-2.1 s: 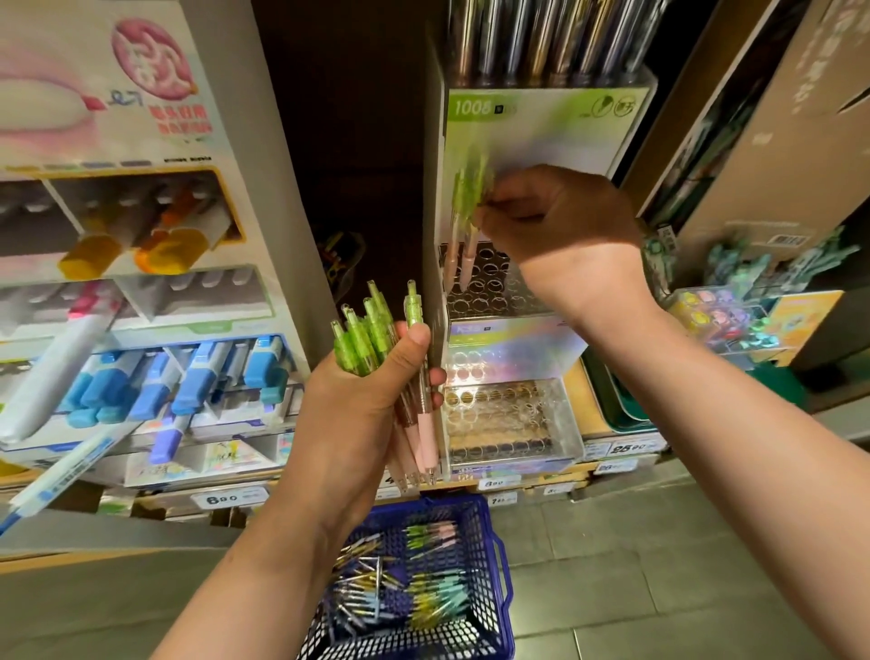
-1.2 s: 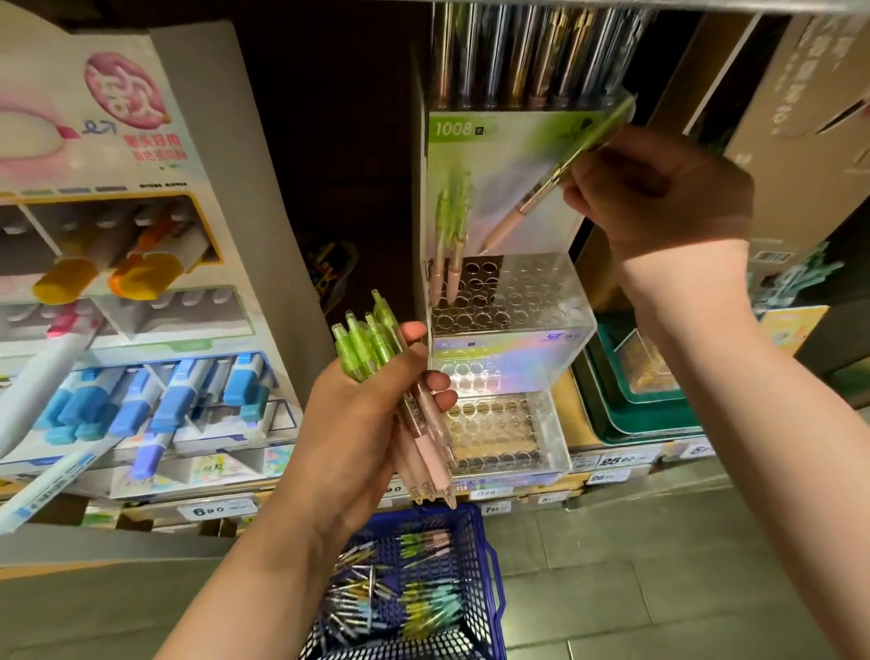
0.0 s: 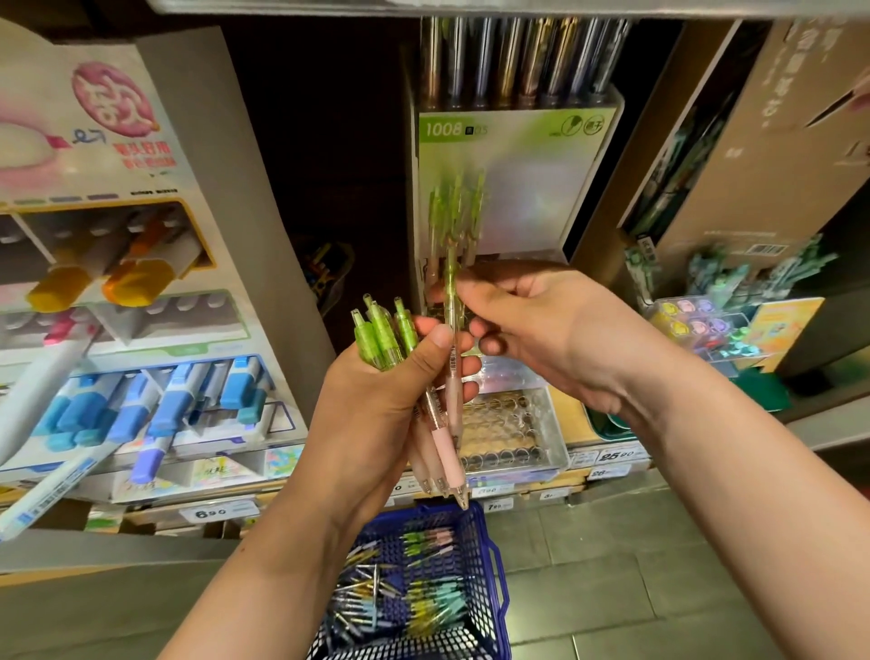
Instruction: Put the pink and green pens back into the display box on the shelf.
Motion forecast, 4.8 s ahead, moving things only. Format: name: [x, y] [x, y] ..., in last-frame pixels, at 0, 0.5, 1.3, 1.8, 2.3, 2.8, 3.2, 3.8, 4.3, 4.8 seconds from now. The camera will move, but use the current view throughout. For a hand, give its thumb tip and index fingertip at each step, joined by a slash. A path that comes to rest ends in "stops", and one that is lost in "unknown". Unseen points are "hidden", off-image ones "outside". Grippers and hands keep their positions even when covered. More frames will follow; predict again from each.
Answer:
bunch of pink and green pens: [412, 399] [409, 406] [410, 388] [407, 396] [394, 409] [388, 410] [390, 399] [382, 403] [388, 397] [379, 399]
pink and green pen: [453, 347] [554, 173] [490, 247] [490, 247] [490, 247] [490, 247] [490, 247] hidden hidden hidden
pink and green pen: hidden hidden [440, 390] [440, 400] [480, 197] [434, 254] stops
pink and green pen: hidden hidden hidden hidden hidden [413, 403] [428, 384] [507, 211] [468, 225] [457, 254]
left hand: [441, 332]/[449, 329] [434, 339]/[440, 325] [439, 330]/[433, 327] [417, 316]/[453, 341] [407, 332]/[421, 340] [407, 341]/[412, 345] [423, 331]/[440, 328] [389, 321]/[390, 355] [401, 335]/[413, 332] [393, 333]/[423, 332]
right hand: [455, 280]/[454, 312] [585, 151]/[571, 146] [474, 250]/[488, 279] [437, 330]/[433, 329] [505, 170]/[504, 156] [444, 228]/[441, 230] [428, 308]/[425, 321] [533, 180]/[533, 177] [482, 201]/[481, 195] [453, 274]/[467, 286]

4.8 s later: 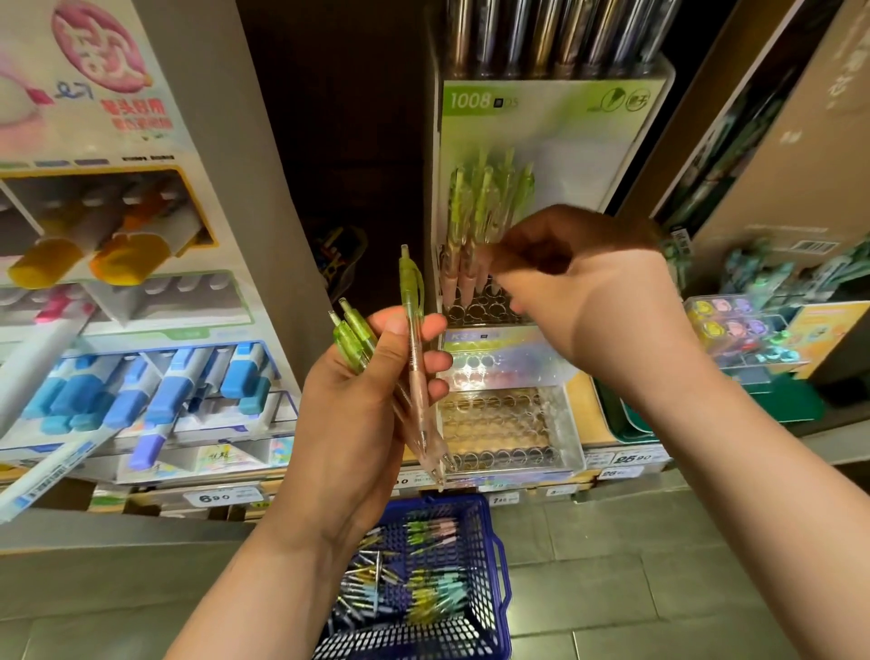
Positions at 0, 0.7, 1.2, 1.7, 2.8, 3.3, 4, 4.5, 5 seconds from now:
bunch of pink and green pens: [387, 392] [407, 414] [411, 403] [432, 405] hidden hidden hidden hidden hidden
pink and green pen: [415, 347] [557, 187] [497, 232] [498, 242] [498, 242] [498, 242] hidden hidden hidden
pink and green pen: hidden hidden [421, 375] [448, 364] [522, 228] [520, 243] [520, 243] hidden hidden
pink and green pen: hidden hidden [400, 416] [427, 419] [450, 383] [461, 373] [500, 191] [464, 255] [454, 262]
left hand: [404, 322]/[436, 323] [423, 345]/[407, 355] [413, 328]/[435, 335] [453, 340]/[493, 348] [448, 369]/[483, 330] [473, 360]/[475, 329] [430, 374]/[434, 359] [421, 381]/[434, 376] [383, 383]/[406, 391]
right hand: [471, 260]/[485, 275] [586, 160]/[587, 156] [504, 214]/[502, 220] [493, 268]/[499, 281] [534, 206]/[531, 201] [491, 306]/[494, 317] [530, 157]/[524, 139] [474, 243]/[473, 231] [476, 300]/[472, 290]

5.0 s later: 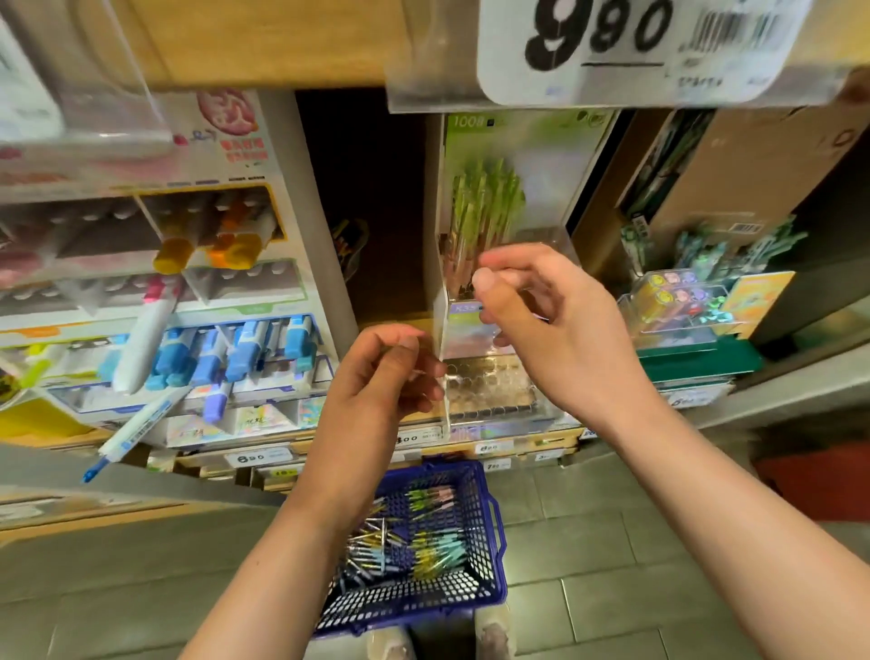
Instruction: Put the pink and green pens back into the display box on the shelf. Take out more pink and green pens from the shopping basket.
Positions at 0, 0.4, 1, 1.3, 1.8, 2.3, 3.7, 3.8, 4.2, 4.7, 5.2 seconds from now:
bunch of pink and green pens: [431, 499] [431, 499] [431, 499] [431, 499] [431, 499] [431, 499] [354, 543] [354, 543] [360, 533] [351, 544] [351, 537]
left hand: [411, 345]/[428, 350] [361, 481]/[372, 480] [365, 559]/[368, 560] [387, 555]/[389, 555] [389, 529]/[390, 535] [370, 535]/[370, 536] [359, 530]/[361, 528] [359, 529]/[361, 528] [361, 527]/[369, 527] [365, 537]/[364, 540] [357, 527]/[364, 533]
right hand: [482, 279]/[476, 273] [445, 478]/[443, 455] [415, 573]/[414, 562] [419, 575]/[420, 555] [440, 520]/[432, 517] [426, 513]/[428, 513] [434, 500]/[420, 492] [430, 500]/[420, 495] [362, 542]/[362, 542] [441, 505]/[432, 502] [371, 548]/[372, 545]

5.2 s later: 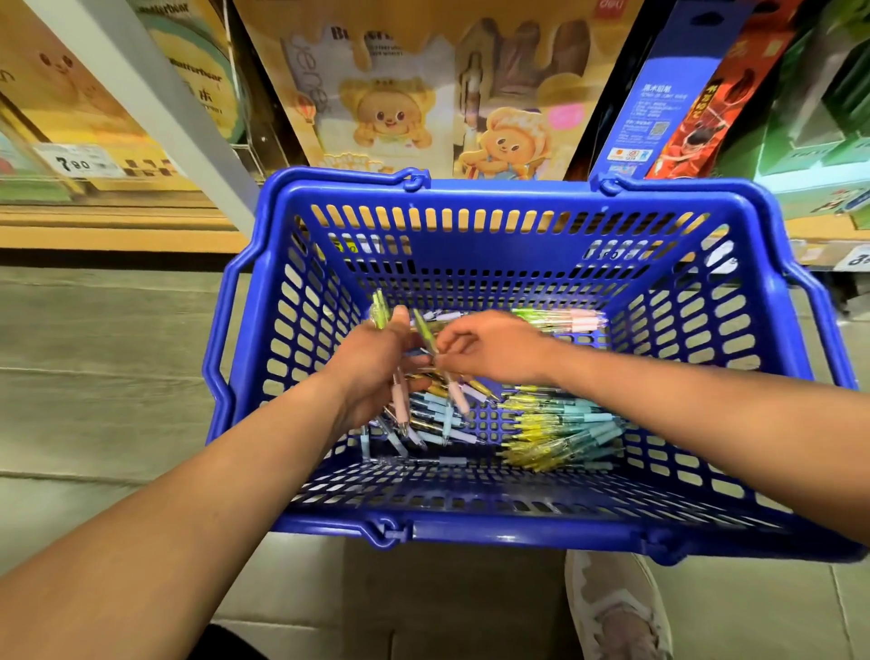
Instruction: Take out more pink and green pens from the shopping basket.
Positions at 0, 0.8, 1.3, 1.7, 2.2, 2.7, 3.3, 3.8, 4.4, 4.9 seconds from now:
bunch of pink and green pens: [391, 361] [370, 382] [377, 369] [379, 370] [377, 372] [385, 367] [371, 367] [374, 370] [378, 370] [368, 369]
pink and green pen: hidden hidden [458, 349] [396, 366] hidden hidden hidden hidden hidden hidden
pink and green pen: hidden hidden hidden hidden hidden hidden hidden [505, 341] [401, 354] hidden
left hand: [410, 311]/[421, 336] [412, 353]/[404, 363] [400, 329]/[413, 338] [401, 322]/[413, 332] [410, 335]/[415, 338] [413, 317]/[425, 328] [407, 332]/[404, 342] [407, 325]/[415, 334] [409, 321]/[415, 339] [406, 325]/[400, 342]
right hand: [435, 366]/[437, 361] [579, 331]/[560, 329] [453, 341]/[460, 351] [428, 355]/[425, 356] [553, 341]/[526, 332] [409, 338]/[403, 329] [553, 337]/[545, 331] [485, 335]/[491, 338] [421, 329]/[408, 319] [560, 333]/[520, 316]

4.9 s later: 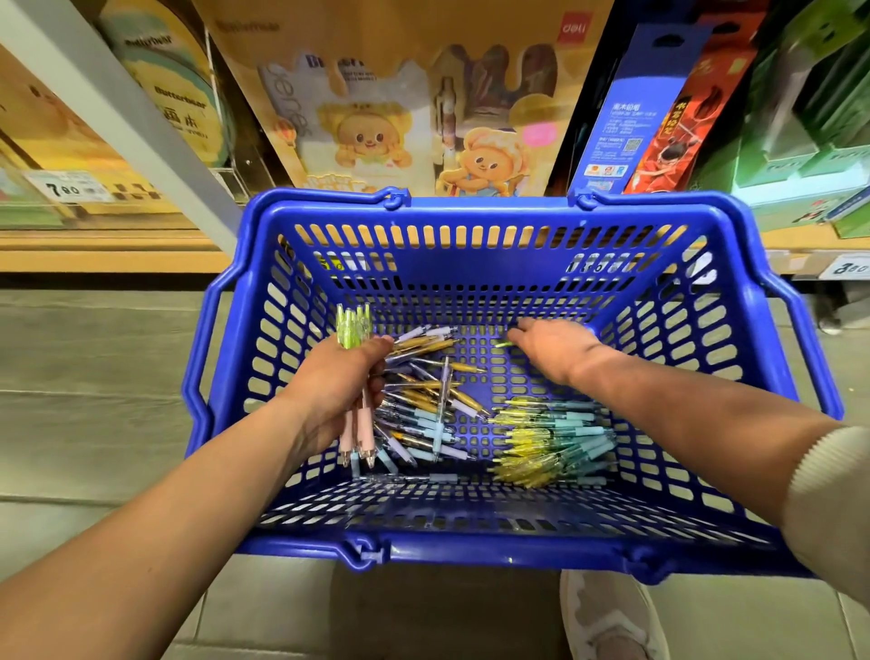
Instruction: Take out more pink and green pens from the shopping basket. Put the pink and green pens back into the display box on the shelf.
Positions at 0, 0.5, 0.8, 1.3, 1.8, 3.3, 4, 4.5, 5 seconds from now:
bunch of pink and green pens: [356, 385] [367, 376] [385, 363] [417, 352] [453, 396] hidden hidden hidden hidden
pink and green pen: [530, 343] [487, 352] [470, 351] [484, 351] [544, 395] hidden hidden hidden hidden
left hand: [390, 340]/[385, 358] [399, 334]/[395, 347] [408, 323]/[409, 341] [446, 317]/[452, 328] [476, 337]/[485, 344] unknown
right hand: [550, 345]/[510, 329] [473, 343]/[465, 338] [444, 325]/[434, 325] [473, 325]/[464, 328] [540, 352]/[525, 350] unknown

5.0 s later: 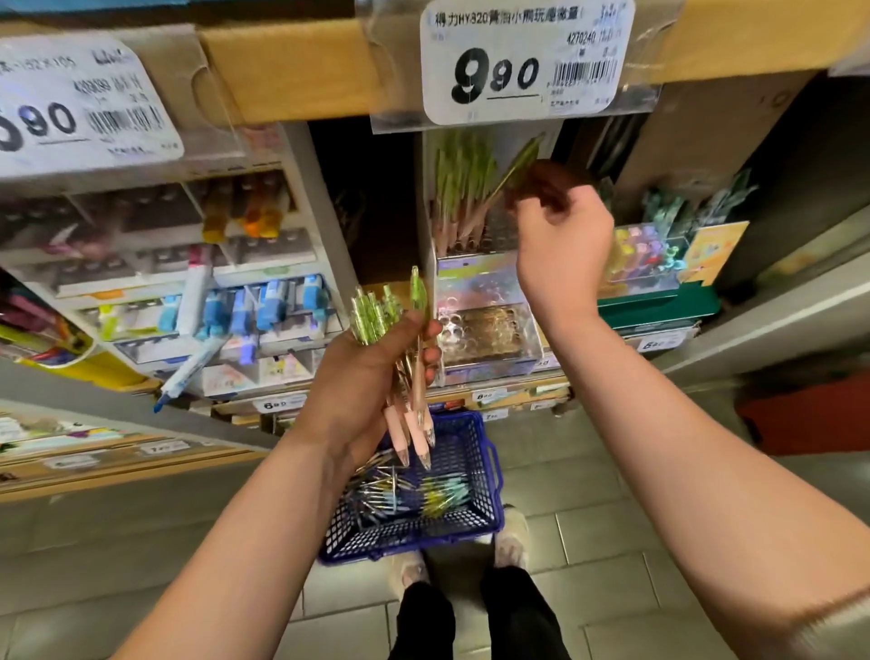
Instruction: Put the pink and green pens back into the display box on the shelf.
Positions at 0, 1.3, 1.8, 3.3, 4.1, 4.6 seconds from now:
bunch of pink and green pens: [397, 370] [428, 343] [431, 340] [448, 317] [433, 313] [437, 296]
pink and green pen: [419, 340] [491, 232] [474, 209] hidden hidden hidden
pink and green pen: hidden hidden hidden [512, 159] [500, 172] [488, 207]
left hand: [421, 319]/[430, 324] [448, 286]/[450, 291] [450, 284]/[449, 287] [464, 270]/[469, 266] [447, 259]/[453, 264] [459, 255]/[461, 252]
right hand: [528, 199]/[526, 186] [521, 221]/[519, 214] [493, 214]/[482, 212] [526, 155]/[525, 140] [514, 158]/[508, 143] [498, 215]/[501, 222]

